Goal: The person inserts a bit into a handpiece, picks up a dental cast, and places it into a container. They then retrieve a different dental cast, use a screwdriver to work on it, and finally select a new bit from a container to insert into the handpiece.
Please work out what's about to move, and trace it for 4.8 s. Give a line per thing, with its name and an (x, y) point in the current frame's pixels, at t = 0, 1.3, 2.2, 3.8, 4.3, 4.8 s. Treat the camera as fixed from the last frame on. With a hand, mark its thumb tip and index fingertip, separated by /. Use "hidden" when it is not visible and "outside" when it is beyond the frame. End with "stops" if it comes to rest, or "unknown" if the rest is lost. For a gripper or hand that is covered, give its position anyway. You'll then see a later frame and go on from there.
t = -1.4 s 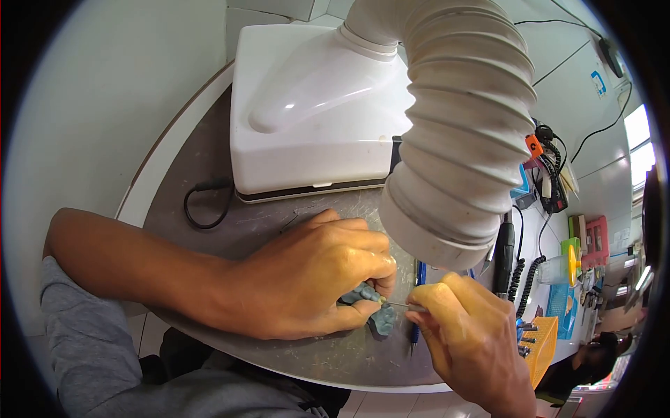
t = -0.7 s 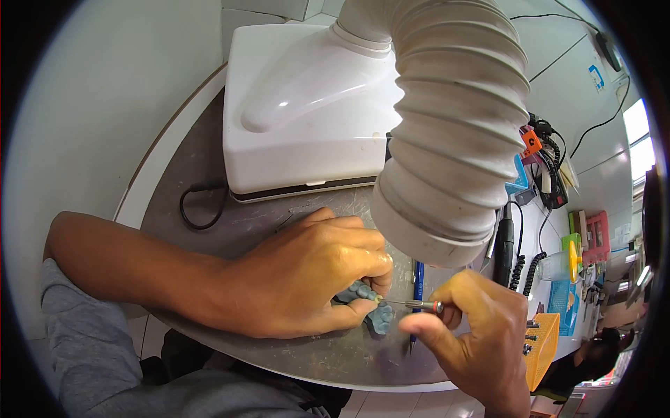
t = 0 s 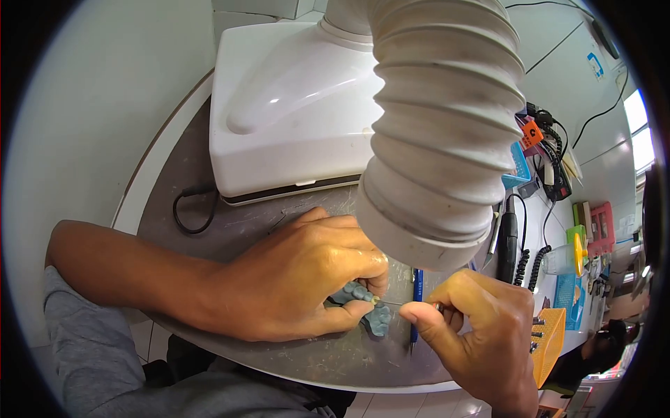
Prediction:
small metal screwdriver with red band: (401, 305) (413, 304) (411, 305) (414, 303) (424, 307) (412, 309)
right hand: (401, 318)/(433, 308) (415, 310)/(427, 295) (406, 310)/(433, 299) (406, 309)/(435, 289) (425, 311)/(449, 302) (419, 316)/(429, 303)

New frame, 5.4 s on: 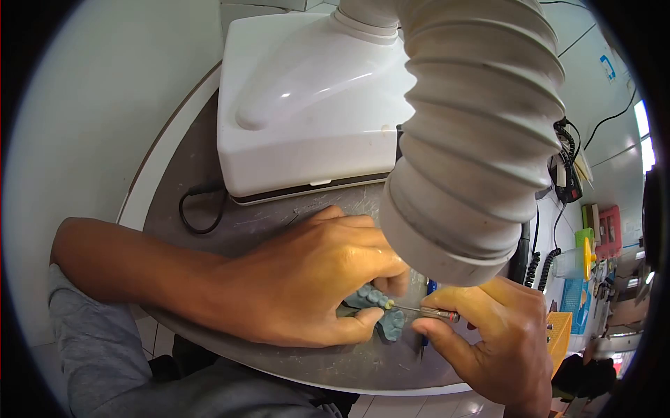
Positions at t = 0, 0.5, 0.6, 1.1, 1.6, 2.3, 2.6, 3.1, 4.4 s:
blue-gray dental cast: (379, 309) (379, 308) (379, 309) (379, 310) (380, 313) (395, 263) (392, 260) (398, 333) (378, 325)
small metal screwdriver with red band: (428, 311) (429, 311) (429, 311) (427, 312) (462, 300) (478, 271) (474, 274) (457, 267) (461, 264)
left hand: (375, 308)/(379, 290) (379, 308)/(378, 288) (379, 308)/(377, 288) (378, 310)/(377, 290) (375, 311)/(387, 283) (381, 243)/(368, 250) (372, 233)/(360, 248) (361, 331)/(394, 318) (372, 320)/(377, 305)
right hand: (416, 321)/(436, 304) (425, 316)/(445, 307) (428, 318)/(444, 304) (409, 336)/(453, 308) (462, 312)/(480, 302) (482, 275)/(492, 272) (480, 276)/(489, 273) (465, 281)/(473, 277) (375, 336)/(401, 322)

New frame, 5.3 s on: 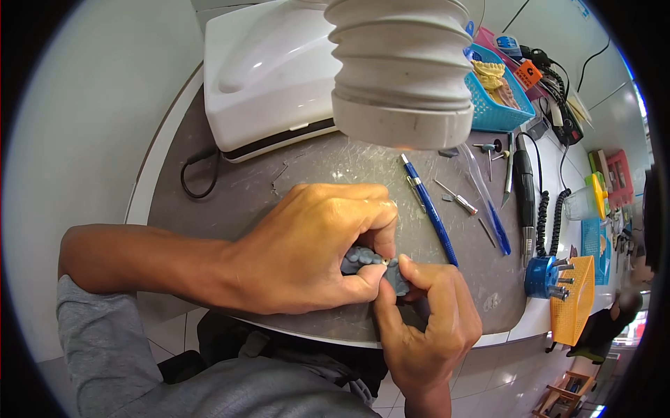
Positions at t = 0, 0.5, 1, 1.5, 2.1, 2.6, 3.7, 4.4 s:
blue-gray dental cast: (377, 265) (374, 264) (383, 269) (392, 270) (392, 275) (378, 273) (383, 278) (383, 272)
left hand: (368, 265)/(367, 246) (369, 264)/(368, 247) (370, 268)/(383, 244) (387, 282)/(417, 208) (397, 299)/(408, 236) (370, 292)/(382, 251) (367, 280)/(369, 265) (365, 272)/(365, 257)
right hand: (386, 280)/(403, 263) (382, 282)/(403, 261) (388, 279)/(410, 260) (425, 262)/(446, 245) (416, 279)/(411, 267) (394, 292)/(406, 266) (387, 286)/(402, 261) (393, 282)/(401, 262)

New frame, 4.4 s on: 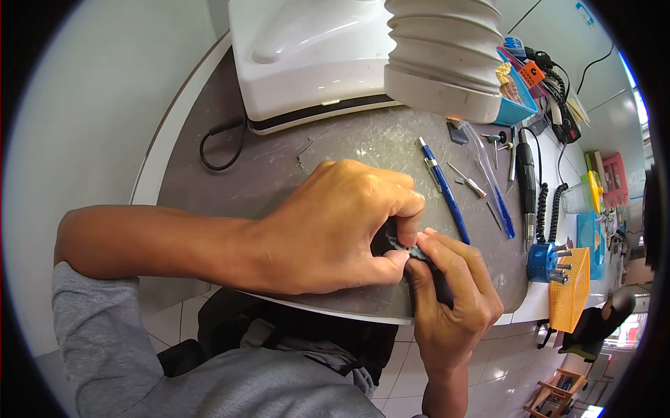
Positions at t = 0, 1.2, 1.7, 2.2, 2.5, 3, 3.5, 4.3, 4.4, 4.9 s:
blue-gray dental cast: (404, 246) (401, 269) (405, 277) (406, 280) (407, 281) (407, 255) (412, 240) hidden hidden hidden
thin metal bit: (493, 215) (491, 209) (473, 267) (429, 285) (452, 259) (480, 223) (491, 204) stops
left hand: (387, 246)/(389, 230) (395, 307)/(448, 252) (384, 313)/(433, 249) (388, 313)/(431, 249) (391, 314)/(430, 251) (392, 309)/(418, 269) (397, 304)/(415, 274) (405, 313)/(432, 276) (402, 311)/(431, 277) (385, 319)/(429, 274)
right hand: (412, 257)/(422, 236) (503, 210)/(503, 201) (480, 261)/(492, 252) (429, 288)/(450, 281) (484, 283)/(496, 280) (492, 228)/(495, 222) (596, 220)/(590, 189) (482, 7)/(466, 5) (465, 4)/(449, 6) (432, 15)/(422, 13)

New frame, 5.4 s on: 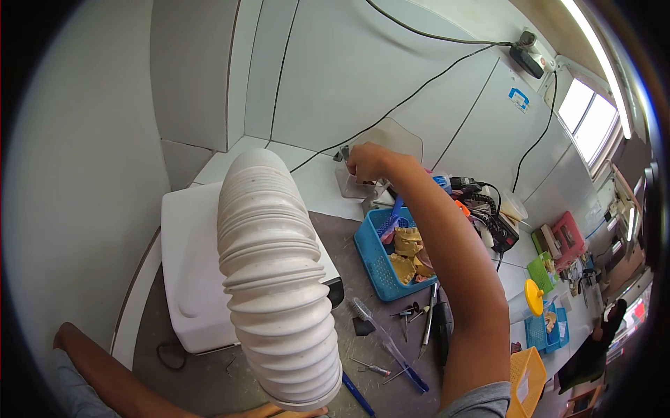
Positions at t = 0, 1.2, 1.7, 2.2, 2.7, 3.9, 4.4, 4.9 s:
clear plastic container of bits: (357, 178) (359, 173) (356, 165) (429, 193) (442, 324) (424, 332) (414, 327) (414, 327)
right hand: (361, 179)/(356, 174) (378, 164)/(376, 150) (373, 144)/(378, 143) (465, 164)/(468, 167) (482, 311)/(487, 314) (470, 312)/(473, 301) (448, 327)/(438, 322) (418, 328)/(421, 319)

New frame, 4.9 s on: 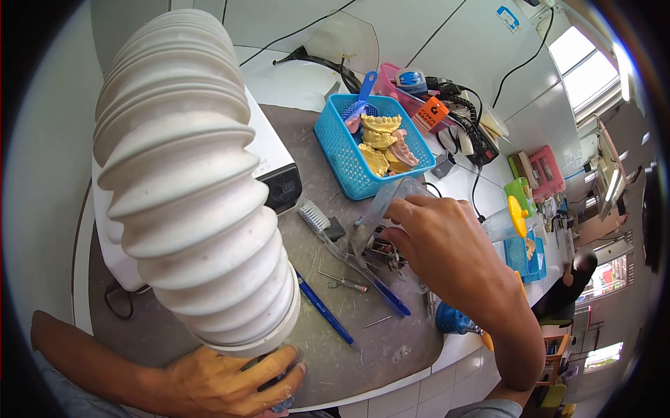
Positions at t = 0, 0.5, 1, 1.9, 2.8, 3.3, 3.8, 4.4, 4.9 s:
left hand: (282, 411)/(294, 372) (284, 409)/(293, 372) (283, 410)/(295, 371) (283, 410)/(292, 372) (269, 408)/(294, 371) (273, 406)/(291, 370) (264, 410)/(297, 369) (280, 412)/(290, 373) (280, 414)/(287, 374)
right hand: (398, 234)/(400, 223) (394, 246)/(389, 227) (422, 235)/(418, 217) (416, 232)/(416, 221) (422, 228)/(417, 222) (414, 248)/(409, 245) (416, 245)/(411, 242) (408, 238)/(406, 233) (403, 236)/(399, 222)

